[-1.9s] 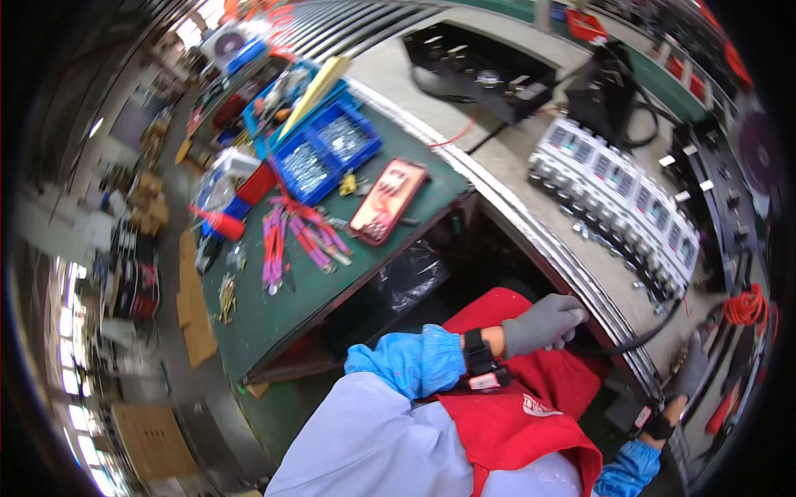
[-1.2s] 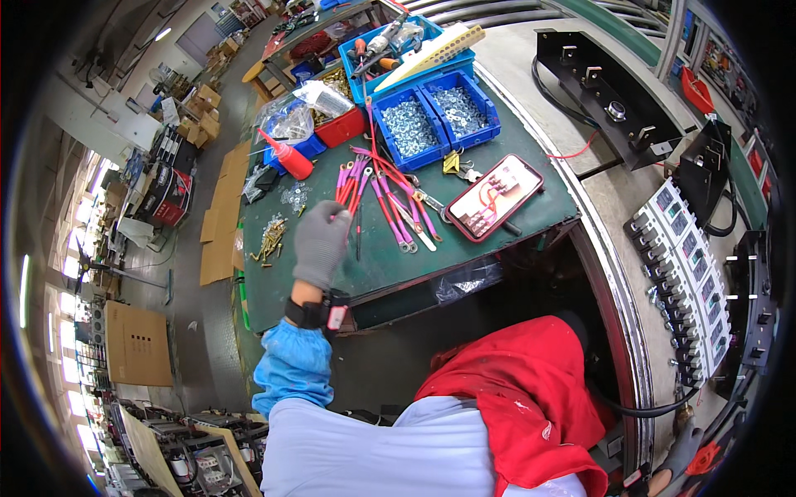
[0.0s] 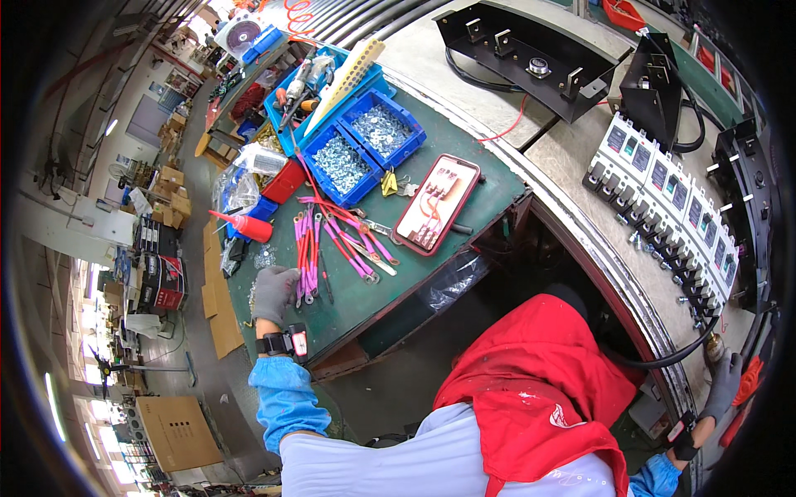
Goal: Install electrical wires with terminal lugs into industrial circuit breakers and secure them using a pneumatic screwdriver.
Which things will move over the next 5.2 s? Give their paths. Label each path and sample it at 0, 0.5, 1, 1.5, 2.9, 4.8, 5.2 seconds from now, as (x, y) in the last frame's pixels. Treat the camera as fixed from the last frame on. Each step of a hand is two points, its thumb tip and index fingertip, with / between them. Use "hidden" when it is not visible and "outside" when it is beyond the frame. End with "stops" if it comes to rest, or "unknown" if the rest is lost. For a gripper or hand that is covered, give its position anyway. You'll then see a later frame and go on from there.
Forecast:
bunch of red wires with pink sleeves: hidden hidden hidden (280, 258) (292, 264) (361, 261) (360, 257)
left hand: (294, 269)/(295, 275) (297, 267)/(298, 275) (299, 265)/(297, 271) (278, 270)/(279, 277) (304, 280)/(316, 295) (299, 283)/(301, 280) (306, 265)/(307, 263)
right hand: (730, 353)/(731, 354) (733, 349)/(735, 349) (731, 349)/(737, 344) (738, 343)/(745, 335) (438, 301)/(438, 281) (377, 291)/(383, 278) (376, 287)/(378, 282)

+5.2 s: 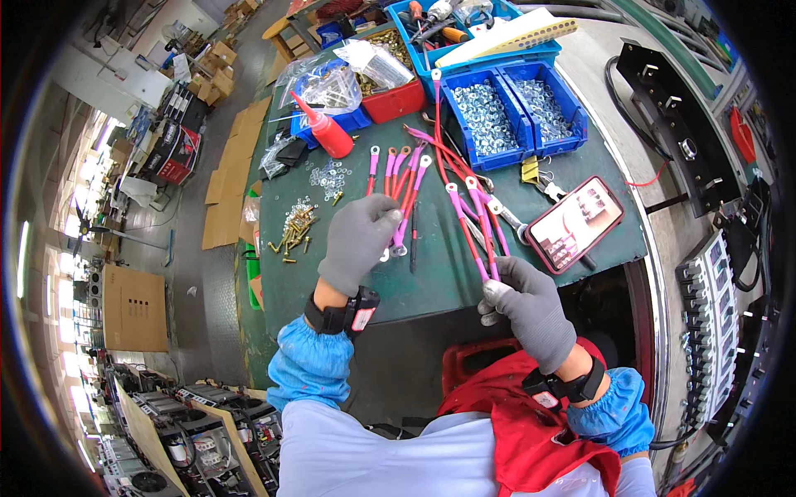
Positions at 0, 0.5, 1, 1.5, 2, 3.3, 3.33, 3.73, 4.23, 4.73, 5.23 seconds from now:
bunch of red wires with pink sleeves: (479, 239) (484, 247) (485, 257) (475, 270) (471, 266) (477, 263) (476, 263) (479, 271) (478, 271) (481, 269) (469, 257)
left hand: (395, 213)/(391, 208) (423, 217)/(403, 218) (420, 211)/(399, 214) (418, 199)/(400, 203) (468, 262)/(460, 274) (484, 279)/(481, 285) (482, 279)/(480, 284) (406, 197)/(397, 195) (400, 183)/(389, 190) (421, 221)/(423, 230) (460, 260)/(459, 274)
right hand: (489, 284)/(484, 274) (493, 296)/(488, 280) (493, 306)/(491, 292) (484, 316)/(484, 297) (482, 314)/(473, 294) (474, 314)/(467, 317) (474, 315)/(467, 318) (481, 316)/(474, 317) (481, 316)/(476, 316) (483, 308)/(473, 314) (467, 298)/(463, 303)

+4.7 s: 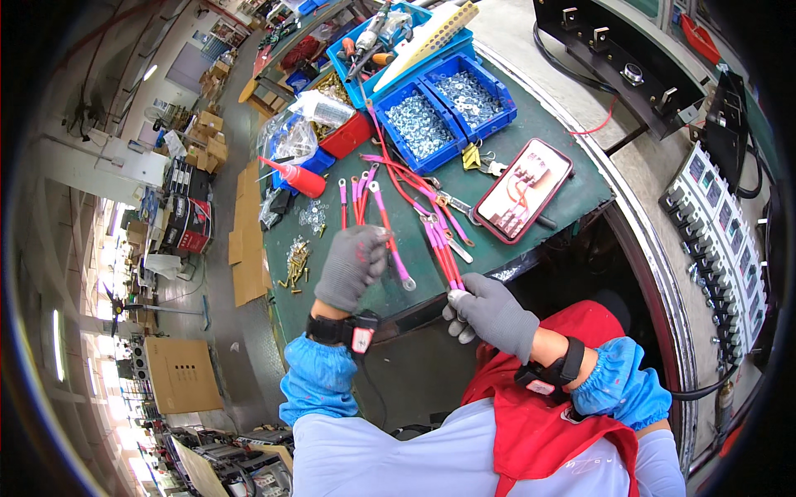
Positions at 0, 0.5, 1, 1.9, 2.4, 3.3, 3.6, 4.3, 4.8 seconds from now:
bunch of red wires with pink sleeves: (445, 258) (430, 250) (433, 250) (519, 266) (688, 346) (649, 212) (630, 172) (654, 184) (651, 190)
red wire with pink-sleeved ring lugs: hidden hidden hidden hidden (691, 364) (700, 385) (697, 371) (672, 348) (675, 306)
left hand: (381, 231)/(386, 238) (422, 255)/(425, 268) (365, 238)/(354, 245) (533, 280)/(527, 287) (687, 360)/(674, 365) (658, 217)/(646, 224) (634, 186)/(623, 178) (652, 184)/(644, 180) (687, 265)/(670, 263)
right hand: (453, 293)/(450, 300) (438, 286)/(439, 292) (445, 283)/(444, 287) (522, 318)/(514, 324) (673, 384)/(668, 374) (689, 400)/(677, 396) (685, 392)/(671, 388) (665, 372)/(649, 372) (668, 328)/(650, 331)

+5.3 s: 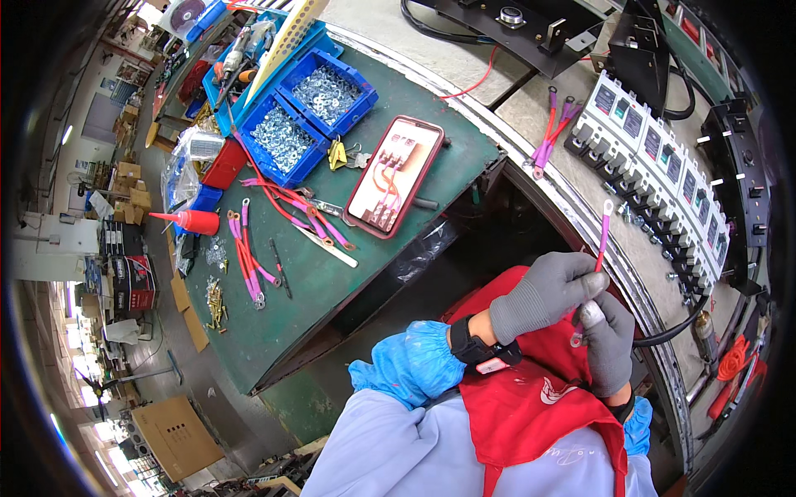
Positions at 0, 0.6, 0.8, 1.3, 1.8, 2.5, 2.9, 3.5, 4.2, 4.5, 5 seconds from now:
pneumatic screwdriver: (706, 338) (706, 338) (706, 338) (706, 338) (706, 338) (693, 327) (699, 326) (718, 395) (722, 350) (719, 361) hidden
red wire with pink-sleeved ring lugs: (598, 267) (608, 263) (613, 264) (616, 263) (654, 302) (680, 332) (680, 330) (681, 329) (671, 334) stops
small silver screw: hidden hidden hidden hidden hidden hidden hidden hidden hidden (653, 326) (652, 348)
left hand: (601, 282)/(595, 288) (611, 280)/(608, 288) (615, 291)/(611, 298) (620, 293)/(616, 301) (645, 327)/(634, 335) (669, 343)/(655, 353) (670, 338)/(655, 349) (670, 330)/(662, 342) (669, 313)/(667, 311) (674, 313)/(674, 304) (679, 318)/(667, 338)
right hand: (589, 306)/(577, 310) (598, 315)/(584, 315) (604, 312)/(590, 316) (607, 311)/(593, 317) (625, 346)/(615, 340) (709, 317)/(711, 347) (716, 318)/(711, 346) (730, 400)/(737, 371) (719, 359)/(714, 337) (711, 369)/(712, 347) unknown

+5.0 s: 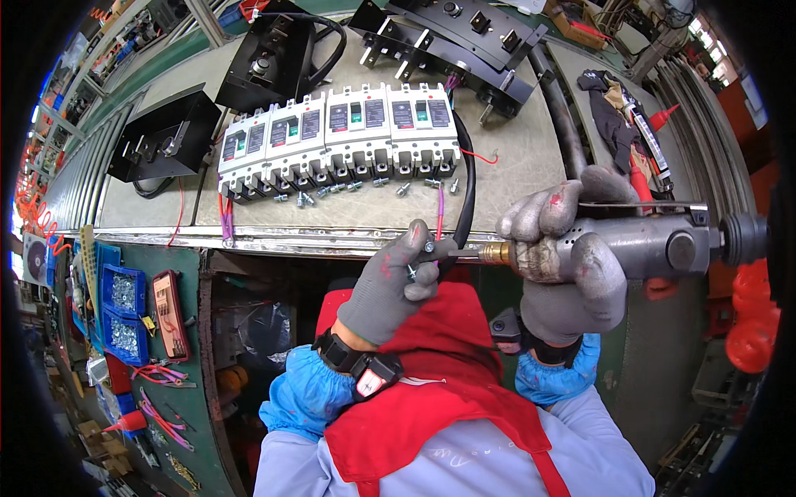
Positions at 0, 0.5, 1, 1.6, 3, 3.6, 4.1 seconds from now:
pneumatic screwdriver: (616, 248) (596, 227) (579, 193) (556, 163) (545, 150) (508, 105) (492, 85)
red wire with pink-sleeved ring lugs: (439, 227) (439, 227) (439, 227) (441, 234) (454, 224) (462, 223) (461, 225)
small silver screw: (429, 247) (444, 237) (446, 214) (444, 169) (438, 157) hidden hidden
small silver screw: (412, 272) (426, 264) (431, 246) hidden hidden hidden hidden
left hand: (414, 222)/(425, 246) (430, 212)/(444, 234) (429, 190)/(456, 224) (446, 246)/(428, 233) (462, 232)/(453, 226) (466, 222)/(452, 213) (461, 215)/(452, 219)
right hand: (593, 261)/(590, 158) (567, 236)/(570, 150) (547, 201)/(560, 132) (510, 161)/(536, 120) (494, 144)/(522, 98) (455, 118)/(462, 82) (448, 104)/(448, 78)

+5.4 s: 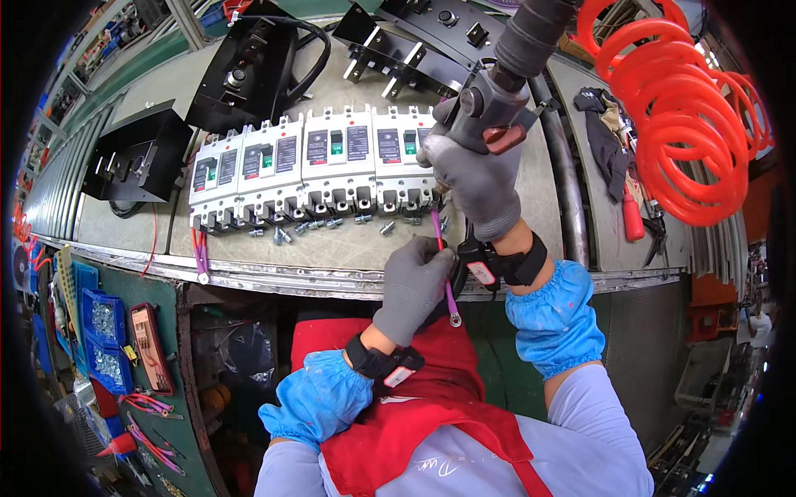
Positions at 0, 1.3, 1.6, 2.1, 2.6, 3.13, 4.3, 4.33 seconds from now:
pneumatic screwdriver: (483, 109) (481, 107) (480, 109) (485, 128) (494, 121) (500, 110) (599, 226) (594, 227)
left hand: (445, 254)/(442, 252) (448, 254)/(437, 222) (448, 253)/(436, 224) (454, 247)/(449, 224) (448, 245)/(446, 221) (448, 240)/(445, 218) (460, 230)/(462, 221) (461, 229)/(463, 220)
right hand: (431, 143)/(438, 128) (432, 147)/(438, 117) (433, 145)/(437, 118) (447, 144)/(445, 125) (466, 132)/(459, 112) (465, 128)/(457, 109) (558, 213)/(547, 188) (560, 213)/(550, 187)

